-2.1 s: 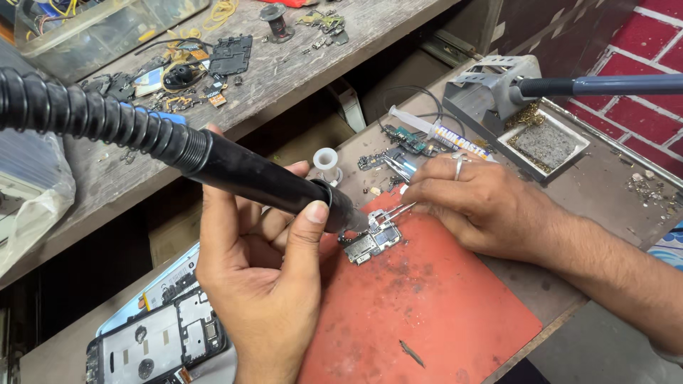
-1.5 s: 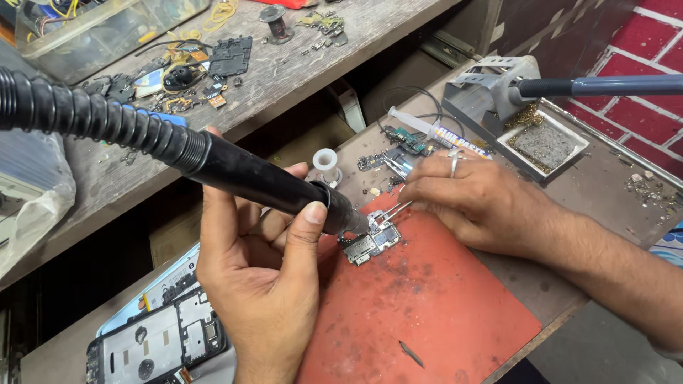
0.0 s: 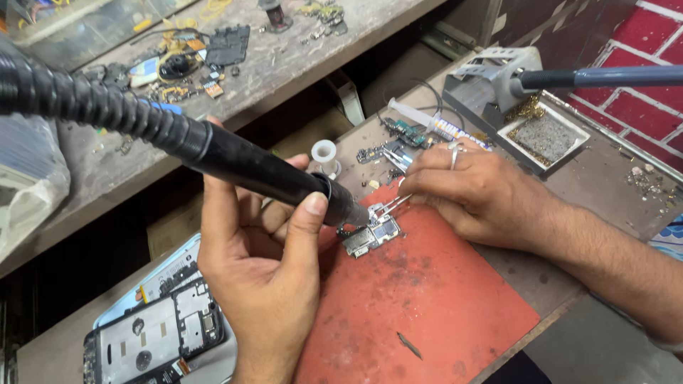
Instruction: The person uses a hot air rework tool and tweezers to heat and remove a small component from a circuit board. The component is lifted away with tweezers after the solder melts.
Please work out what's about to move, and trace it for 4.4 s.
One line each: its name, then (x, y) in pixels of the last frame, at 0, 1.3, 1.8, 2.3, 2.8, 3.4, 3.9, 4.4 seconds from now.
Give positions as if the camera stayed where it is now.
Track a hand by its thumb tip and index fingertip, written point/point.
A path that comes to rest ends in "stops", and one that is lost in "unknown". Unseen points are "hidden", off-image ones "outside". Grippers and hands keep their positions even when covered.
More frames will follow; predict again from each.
left hand: (315, 192)/(211, 122) (312, 192)/(215, 132) (312, 197)/(213, 131) (313, 196)/(202, 125) (312, 202)/(207, 138) (310, 196)/(203, 127) (312, 190)/(204, 119) (311, 195)/(211, 129)

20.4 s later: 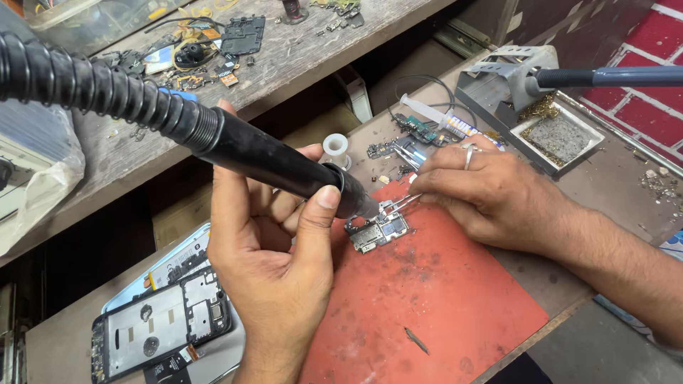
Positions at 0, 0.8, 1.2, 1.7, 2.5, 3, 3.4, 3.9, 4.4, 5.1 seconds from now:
black hot air rework gun: (273, 162) (277, 163) (275, 164) (275, 164) (271, 164) (259, 165) (262, 166) (265, 166) (262, 167) (275, 163)
metal tweezers: (406, 202) (406, 202) (406, 202) (406, 201) (406, 201) (411, 189) (415, 177) (415, 178) (417, 170) (410, 198)
tiny grey chip: hidden hidden hidden hidden (382, 216) (394, 196) (391, 190) stops
left hand: (324, 187)/(223, 116) (326, 188)/(229, 115) (324, 189)/(227, 116) (326, 188)/(226, 115) (324, 190)/(223, 117) (312, 190)/(206, 119) (316, 189)/(211, 122) (320, 190)/(214, 119) (320, 194)/(208, 124) (326, 189)/(224, 117)
right hand: (436, 198)/(420, 188) (437, 199)/(420, 188) (437, 200)/(421, 189) (439, 200)/(421, 190) (437, 198)/(421, 189) (438, 189)/(428, 180) (444, 177)/(434, 166) (442, 180)/(430, 168) (449, 171)/(438, 158) (435, 198)/(427, 186)

